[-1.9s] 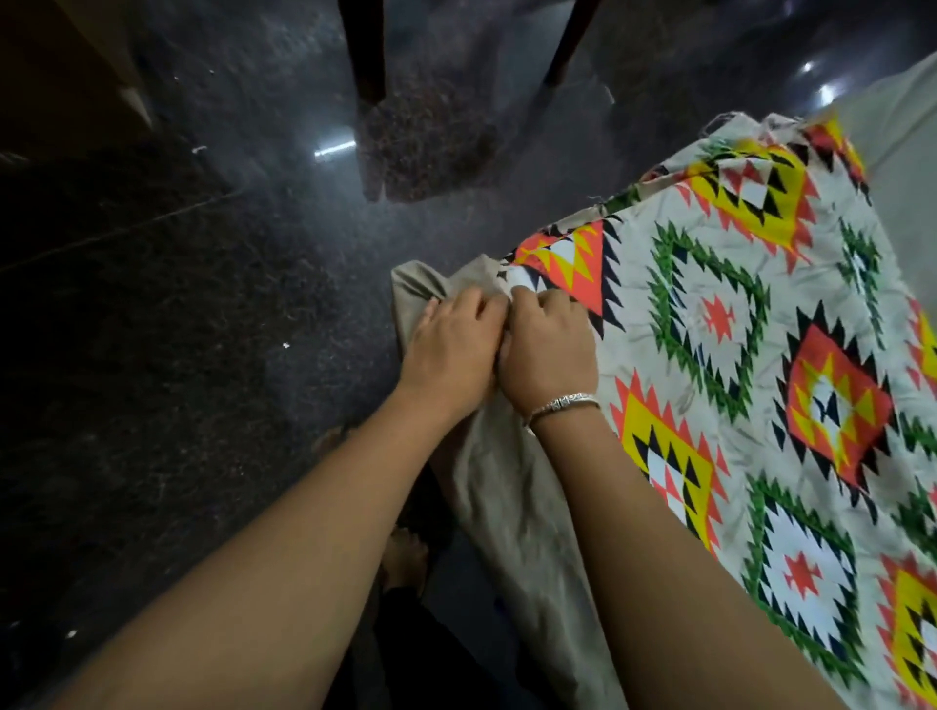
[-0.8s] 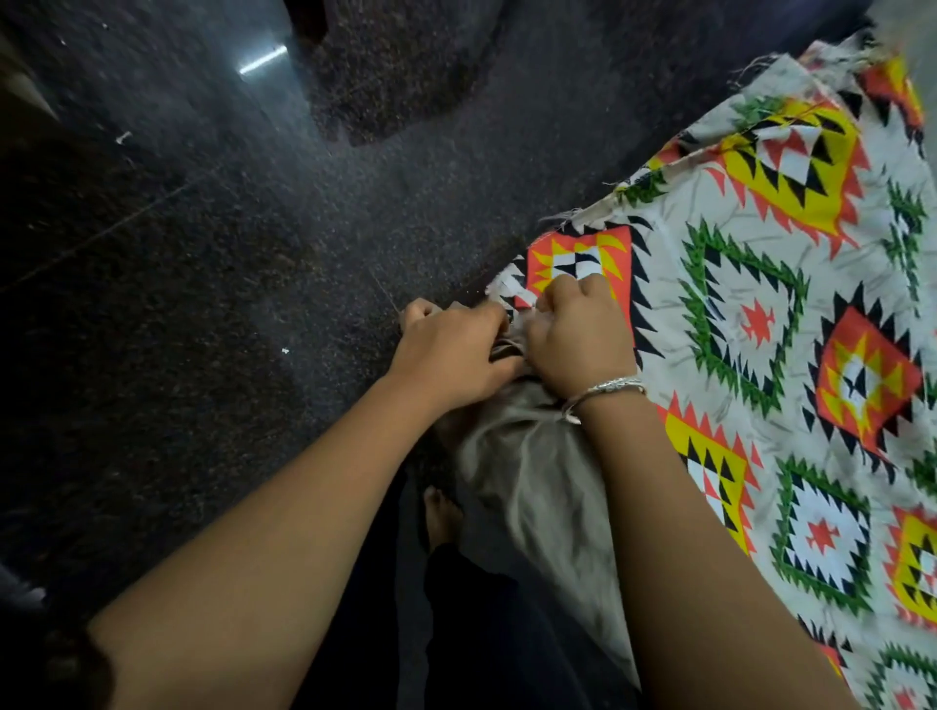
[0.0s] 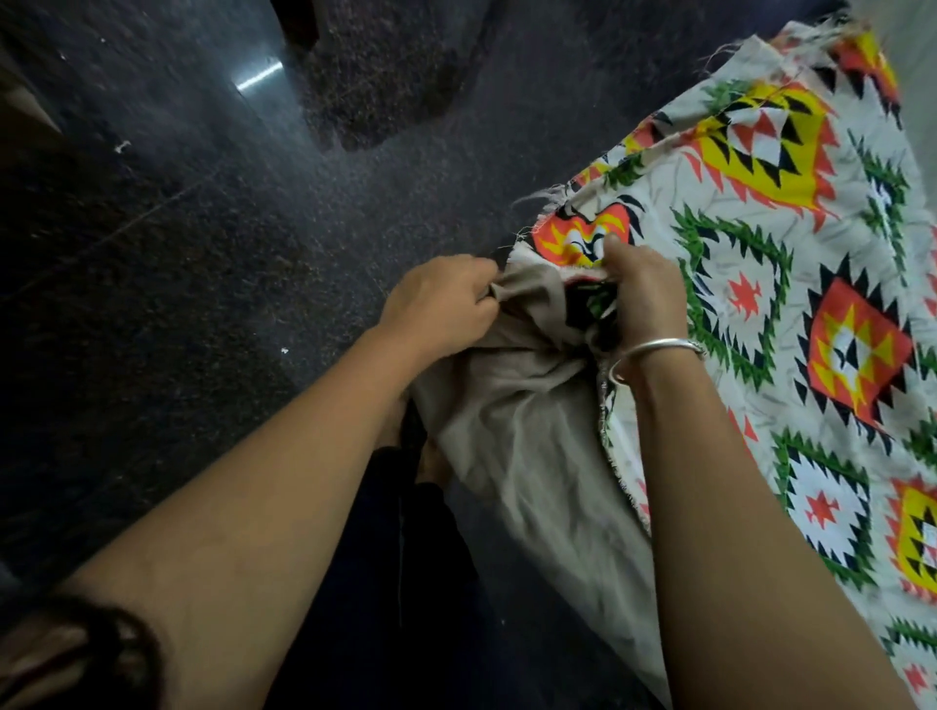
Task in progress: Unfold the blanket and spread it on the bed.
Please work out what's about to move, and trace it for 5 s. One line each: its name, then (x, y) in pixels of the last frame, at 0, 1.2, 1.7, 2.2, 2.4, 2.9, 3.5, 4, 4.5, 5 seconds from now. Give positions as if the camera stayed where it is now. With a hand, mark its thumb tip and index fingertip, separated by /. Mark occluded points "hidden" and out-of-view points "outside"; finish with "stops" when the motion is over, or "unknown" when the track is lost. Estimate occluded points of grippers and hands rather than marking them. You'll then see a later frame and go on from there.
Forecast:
colorful geometric patterned blanket: (798, 351) (806, 341) (802, 341) (802, 338) (791, 348) (796, 346) (789, 356) (815, 385) (790, 377) (782, 384)
grey-green bedsheet: (542, 454) (564, 432) (553, 360) (541, 373) (529, 394) (520, 296) outside outside outside outside
left hand: (487, 293)/(475, 297) (568, 280)/(543, 264) (496, 190)/(466, 180) (484, 240)/(465, 248) (525, 272)/(514, 247) (590, 194)/(609, 144) (655, 132)/(706, 120) (689, 181)/(687, 172) (725, 78)/(714, 101) (747, 78)/(742, 73)
right hand: (587, 240)/(592, 268) (617, 230)/(625, 199) (627, 218)/(642, 181) (597, 222)/(601, 192) (527, 278)/(540, 277) (574, 110)/(623, 148) (656, 78)/(696, 131) (832, 139)/(840, 119) (783, 108)/(758, 137) (760, 111)/(767, 126)

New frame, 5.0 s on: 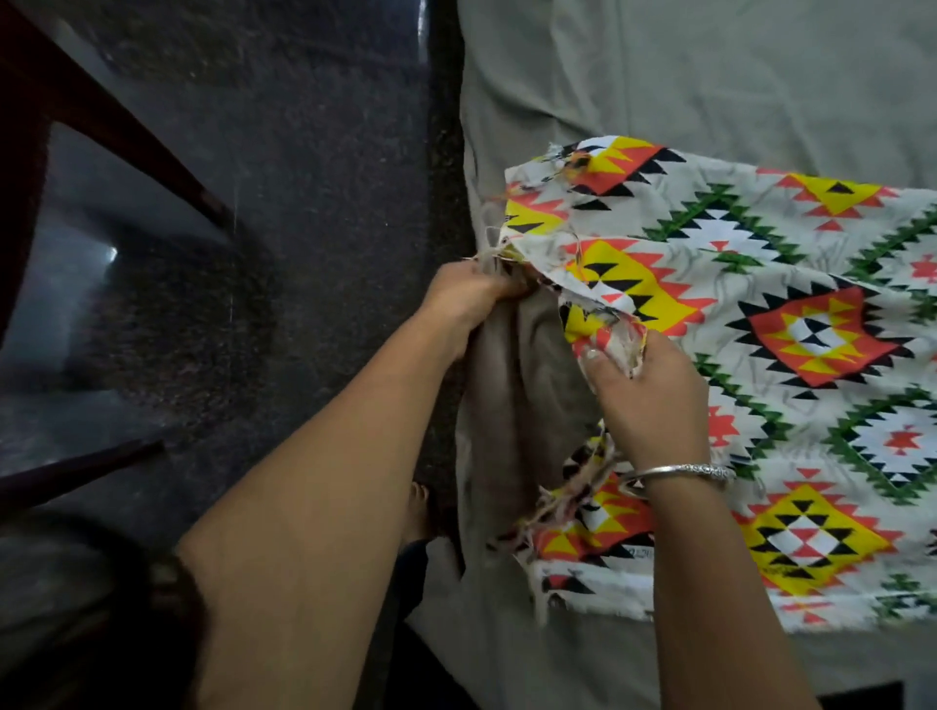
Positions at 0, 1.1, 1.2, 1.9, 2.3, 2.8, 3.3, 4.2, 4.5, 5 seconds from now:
colorful geometric patterned blanket: (776, 366) (719, 356) (718, 359) (740, 373) stops
grey-green bedsheet: (717, 81) (521, 644) (524, 646) (661, 682) outside outside outside (599, 72) (596, 154) (580, 106)
left hand: (534, 280)/(525, 275) (503, 483)/(511, 467) (501, 474)/(508, 457) (458, 469)/(457, 454) (442, 236)/(449, 219) (569, 47)/(554, 25) (463, 55)/(471, 48) (477, 200)/(447, 234) (443, 334)/(445, 328) (447, 218)/(444, 215)
right hand: (591, 347)/(611, 360) (533, 397)/(525, 341) (522, 402)/(516, 353) (422, 535)/(432, 511) (447, 252)/(455, 251) (550, 99)/(569, 42) (492, 15)/(485, 34) (443, 223)/(450, 226) (467, 258)/(447, 257) unknown

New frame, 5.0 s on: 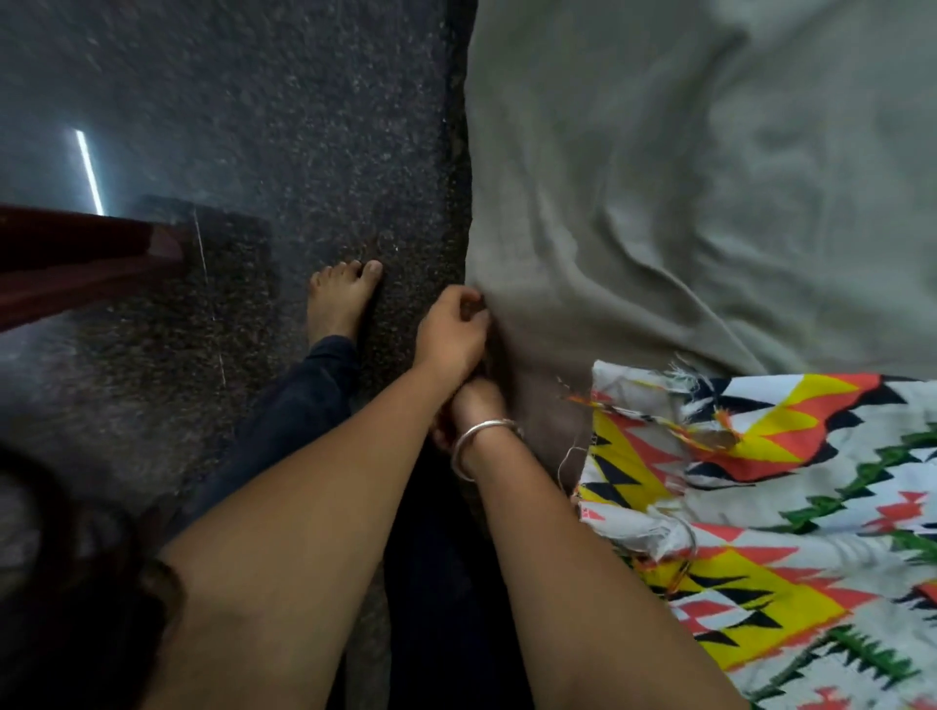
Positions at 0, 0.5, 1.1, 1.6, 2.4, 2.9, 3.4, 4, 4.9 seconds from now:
grey-green bedsheet: (710, 183) (785, 98) (785, 98) (785, 98) (785, 98) (785, 98) outside outside outside
left hand: (484, 314)/(479, 300) outside unknown

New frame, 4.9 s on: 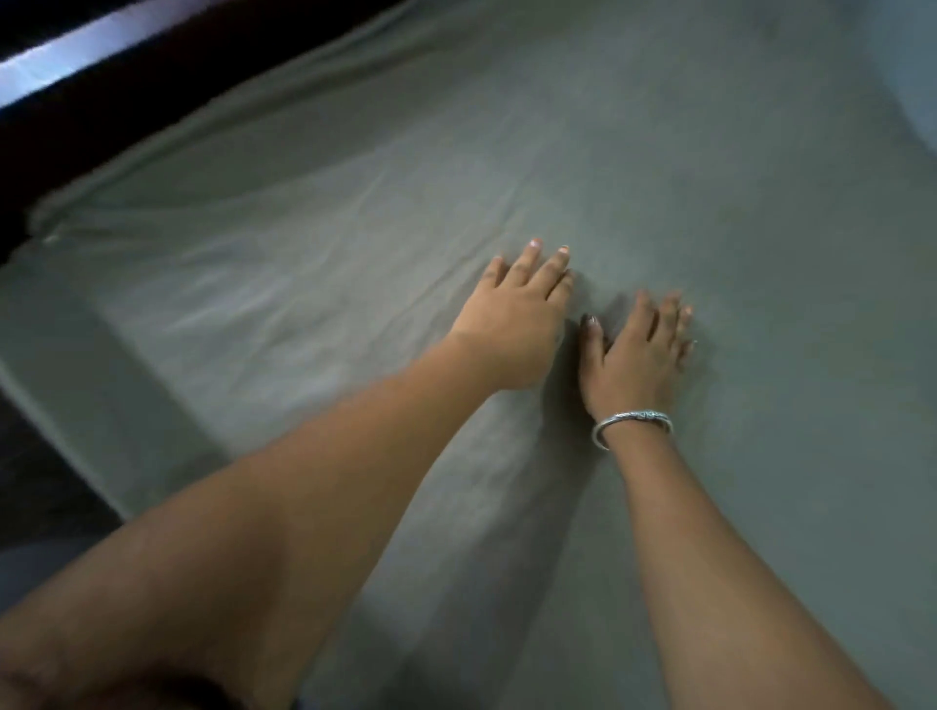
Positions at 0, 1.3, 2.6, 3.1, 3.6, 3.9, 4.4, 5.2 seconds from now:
grey-green bedsheet: (586, 278) (586, 278) (568, 257) (560, 254) (554, 255) outside stops
left hand: (556, 322)/(568, 261) (451, 63)/outside (344, 146)/(308, 76) (332, 151)/(313, 105) (375, 162)/(297, 67) (345, 166)/(317, 89) (501, 254)/(480, 184) (827, 664)/(839, 576)
right hand: (592, 320)/(643, 296) (457, 53)/(480, 7) (329, 81)/(308, 51) (333, 82)/(345, 104) (314, 91)/(317, 57) (345, 110)/(350, 110) (511, 248)/(545, 202) (847, 658)/(861, 611)

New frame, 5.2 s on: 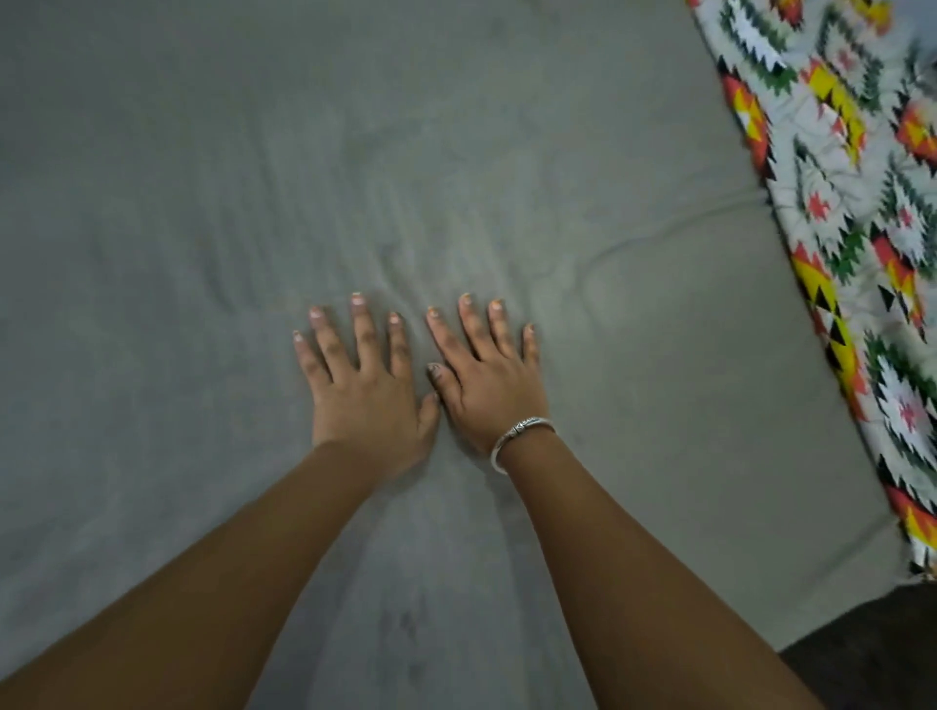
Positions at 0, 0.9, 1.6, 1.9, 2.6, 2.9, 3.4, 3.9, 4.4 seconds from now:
colorful geometric patterned blanket: (849, 234) (849, 234) outside outside outside outside outside outside outside
left hand: (433, 384)/(384, 311) (745, 330)/(722, 281) (812, 357)/(797, 374) (842, 399)/(825, 412) (862, 525)/(872, 509) (855, 562)/(841, 547) (907, 598)/(879, 612) (872, 444)/(839, 411) (805, 229)/(805, 218)
right hand: (435, 364)/(434, 310) (730, 378)/(757, 319) (841, 425)/(832, 410) (858, 435)/(839, 419) (886, 540)/(863, 528) (914, 541)/(900, 546) (897, 608)/(883, 577) (899, 455)/(889, 429) (819, 232)/(804, 223)

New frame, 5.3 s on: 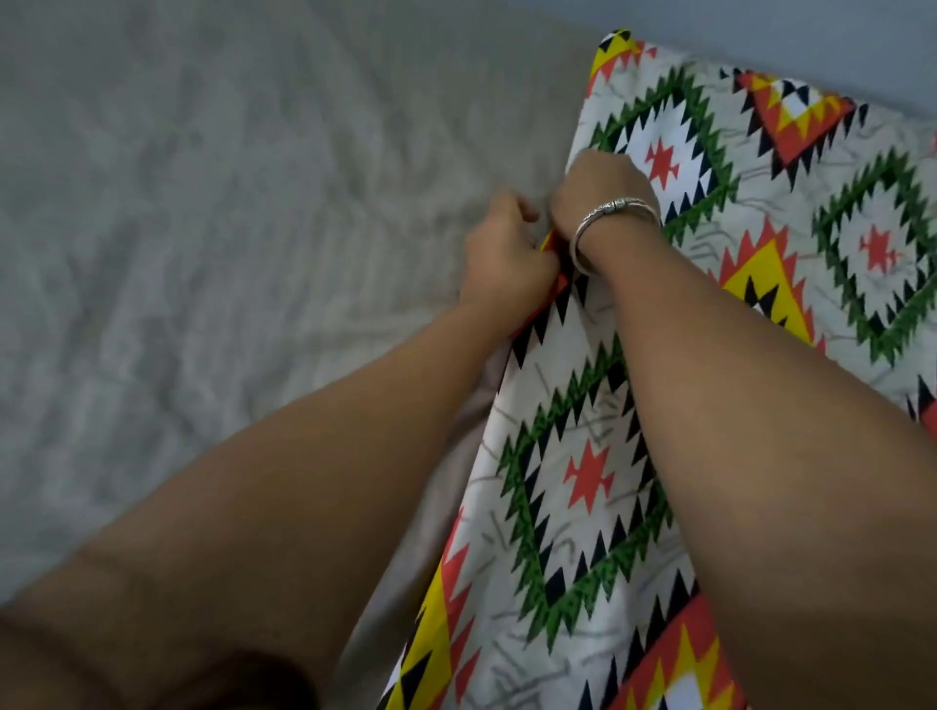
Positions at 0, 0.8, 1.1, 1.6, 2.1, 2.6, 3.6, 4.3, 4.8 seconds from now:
colorful geometric patterned blanket: (732, 329) (698, 439) (698, 439) (703, 557) outside outside outside outside outside
grey-green bedsheet: (249, 263) (249, 263) (249, 263) (249, 263) (249, 263) (249, 263) (178, 482) (170, 559) (196, 561)
left hand: (553, 248)/(532, 222) (484, 448)/(459, 372) (403, 607)/(398, 514) (416, 635)/(434, 561) outside outside outside outside outside
right hand: (580, 173)/(577, 173) (454, 323)/(474, 249) (402, 473)/(419, 403) (299, 484)/(382, 388) (304, 580)/(372, 474) outside/(458, 693) outside outside outside

